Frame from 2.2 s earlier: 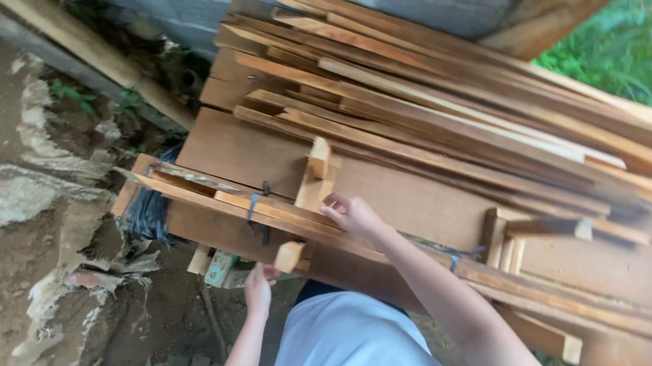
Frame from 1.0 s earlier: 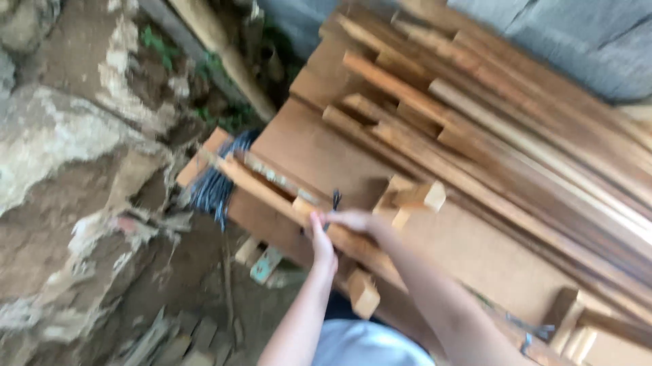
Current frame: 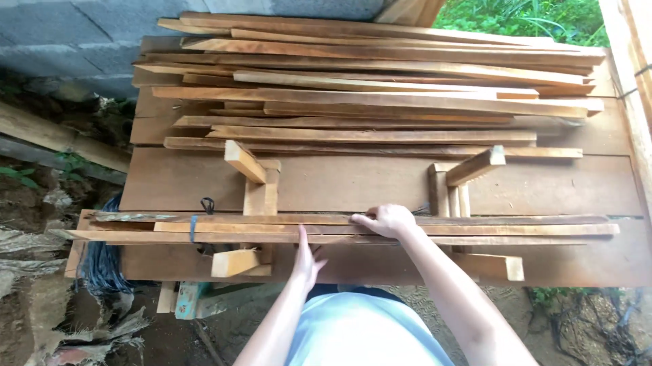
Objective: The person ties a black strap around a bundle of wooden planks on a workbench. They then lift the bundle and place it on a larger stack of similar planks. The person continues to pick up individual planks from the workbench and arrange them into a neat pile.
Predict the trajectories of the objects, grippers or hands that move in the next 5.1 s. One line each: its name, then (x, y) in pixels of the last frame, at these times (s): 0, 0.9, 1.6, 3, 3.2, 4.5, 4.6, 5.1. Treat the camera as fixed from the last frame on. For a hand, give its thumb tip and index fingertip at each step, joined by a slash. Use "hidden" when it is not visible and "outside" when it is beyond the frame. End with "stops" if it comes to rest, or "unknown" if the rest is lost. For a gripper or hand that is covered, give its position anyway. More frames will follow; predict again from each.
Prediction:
strapped bundle of wooden planks: (344, 229) (362, 228) (347, 198) (360, 206) (362, 205) (341, 193) (338, 192) (335, 189)
left hand: (301, 219)/(298, 241) (308, 214)/(315, 234) (301, 192)/(316, 203) (405, 229)/(407, 188) (407, 229)/(409, 187) (270, 182)/(284, 201) (269, 178)/(281, 204) (269, 172)/(285, 200)
right hand: (354, 217)/(368, 220) (351, 223)/(362, 214) (362, 218)/(364, 179) (447, 200)/(426, 203) (449, 199)/(428, 202) (340, 188)/(351, 185) (339, 189)/(350, 186) (337, 187)/(346, 185)

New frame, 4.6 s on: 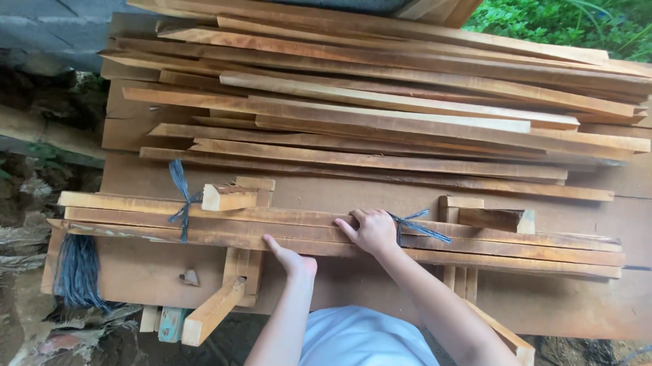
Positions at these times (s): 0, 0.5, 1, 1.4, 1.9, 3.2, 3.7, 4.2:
strapped bundle of wooden planks: (338, 235) (335, 232) (350, 238) (348, 240) (370, 262) outside outside outside
left hand: (258, 225)/(273, 239) (258, 217)/(278, 235) (260, 223)/(280, 237) (260, 226)/(280, 239) (252, 269)/(275, 267) (644, 337)/(567, 285) outside/(648, 207) outside
right hand: (341, 223)/(353, 216) (338, 222)/(348, 215) (371, 233)/(389, 223) (366, 234)/(380, 226) (385, 258)/(408, 239) outside outside outside/(638, 229)

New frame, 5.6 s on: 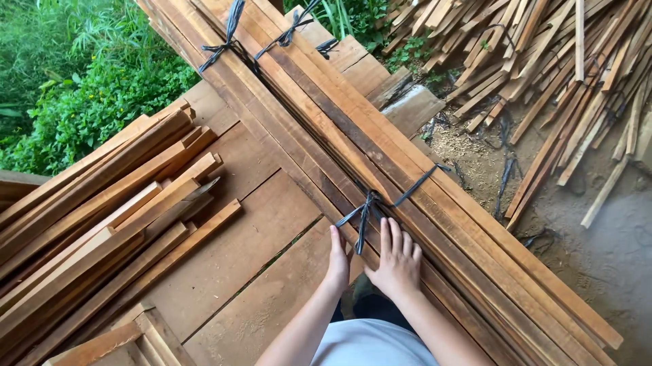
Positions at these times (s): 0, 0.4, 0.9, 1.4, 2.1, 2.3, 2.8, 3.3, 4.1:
strapped bundle of wooden planks: (341, 193) (351, 211) (367, 221) (353, 237) (340, 188) (339, 194) (381, 302) stops
left hand: (332, 222)/(338, 223) (340, 214)/(330, 226) (339, 213)/(334, 222) (320, 199)/(293, 203) (329, 185)/(299, 189) (333, 180)/(300, 183) (302, 217)/(272, 199) (242, 335)/(216, 316) outside
right hand: (367, 268)/(385, 220) (367, 266)/(376, 221) (367, 271)/(379, 232) (404, 192)/(431, 174) (405, 161)/(416, 164) (405, 161)/(417, 146) (385, 203)/(395, 176) (324, 313)/(322, 285) outside/(150, 364)

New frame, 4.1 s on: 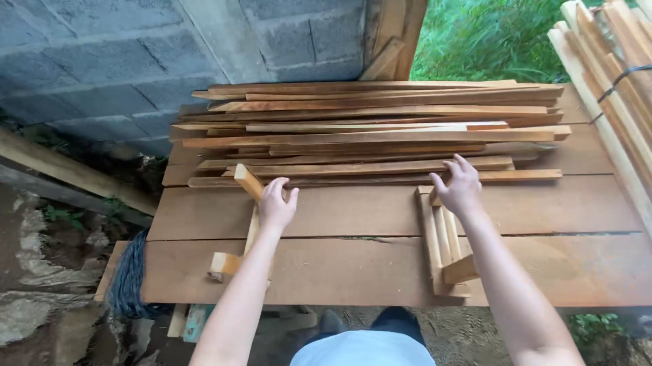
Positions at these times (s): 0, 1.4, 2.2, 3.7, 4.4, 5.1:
long plank with orange end: (372, 137) (372, 137) (372, 137) (356, 166) (343, 219) (345, 233)
left hand: (297, 191)/(289, 181) (274, 201)/(274, 206) (317, 191)/(313, 173) (306, 180)/(307, 172) (311, 228)/(313, 219) (312, 235)/(310, 230)
right hand: (432, 175)/(445, 163) (412, 205)/(416, 207) (396, 185)/(397, 167) (399, 167)/(410, 162) (381, 224)/(385, 212) (368, 235)/(376, 229)

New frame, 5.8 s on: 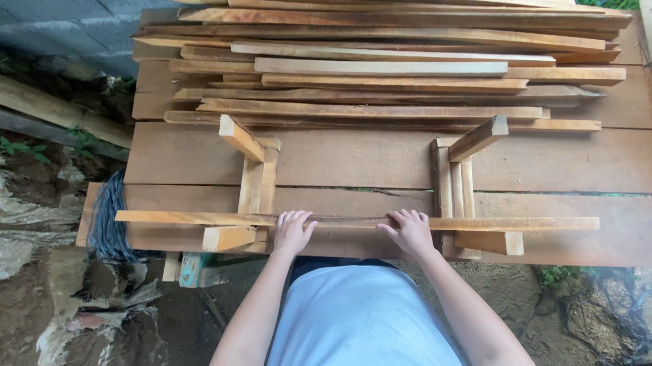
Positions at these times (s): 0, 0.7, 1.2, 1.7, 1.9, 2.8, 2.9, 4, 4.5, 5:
long plank with orange end: (354, 222) (356, 224) (361, 227) (362, 235) stops
long plank with dark bark edge: (382, 124) (382, 124) (382, 124) (382, 124) (382, 124) (382, 124) (376, 123) (380, 86) (385, 130) (372, 172)
shorter plank with notched end: (369, 110) (369, 110) (369, 110) (369, 110) (365, 119) (369, 80) stops
left hand: (314, 223)/(311, 214) (319, 226)/(310, 217) (320, 217)/(313, 224) (324, 139)/(320, 122) (318, 141)/(315, 122) (325, 111)/(317, 94) (322, 132)/(305, 107) (292, 103)/(288, 78) (307, 146)/(302, 122) (301, 185)/(299, 164)
right hand: (381, 227)/(387, 217) (377, 228)/(393, 223) (386, 200)/(392, 201) (394, 139)/(402, 118) (398, 140)/(401, 119) (394, 115)/(404, 94) (394, 138)/(412, 117) (436, 102)/(446, 79) (446, 143)/(454, 122) (428, 184)/(431, 167)

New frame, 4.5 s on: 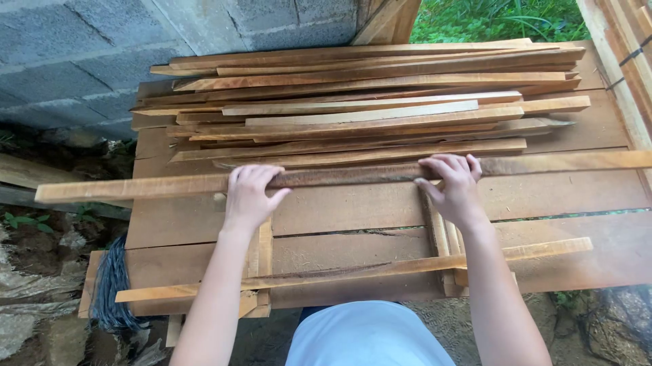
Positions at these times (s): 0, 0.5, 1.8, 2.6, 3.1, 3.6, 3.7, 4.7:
long plank with dark bark edge: (357, 174) (350, 212) (359, 245) (356, 251) (360, 245) stops
wide brown plank: (340, 52) (340, 52) (340, 52) (340, 52) (340, 52) (326, 65) (326, 64) (332, 72)
left hand: (289, 192)/(284, 170) (287, 228)/(284, 209) (316, 256)/(313, 245) (323, 251)/(309, 251) (324, 121)/(320, 107) (319, 91)/(297, 75) (317, 86)/(297, 73) (315, 77)/(303, 93)
right hand: (415, 181)/(419, 162) (406, 218)/(406, 202) (375, 249)/(377, 239) (367, 226)/(374, 229) (365, 99)/(374, 77) (365, 80)/(381, 66) (369, 79)/(385, 64) (366, 79)/(383, 92)

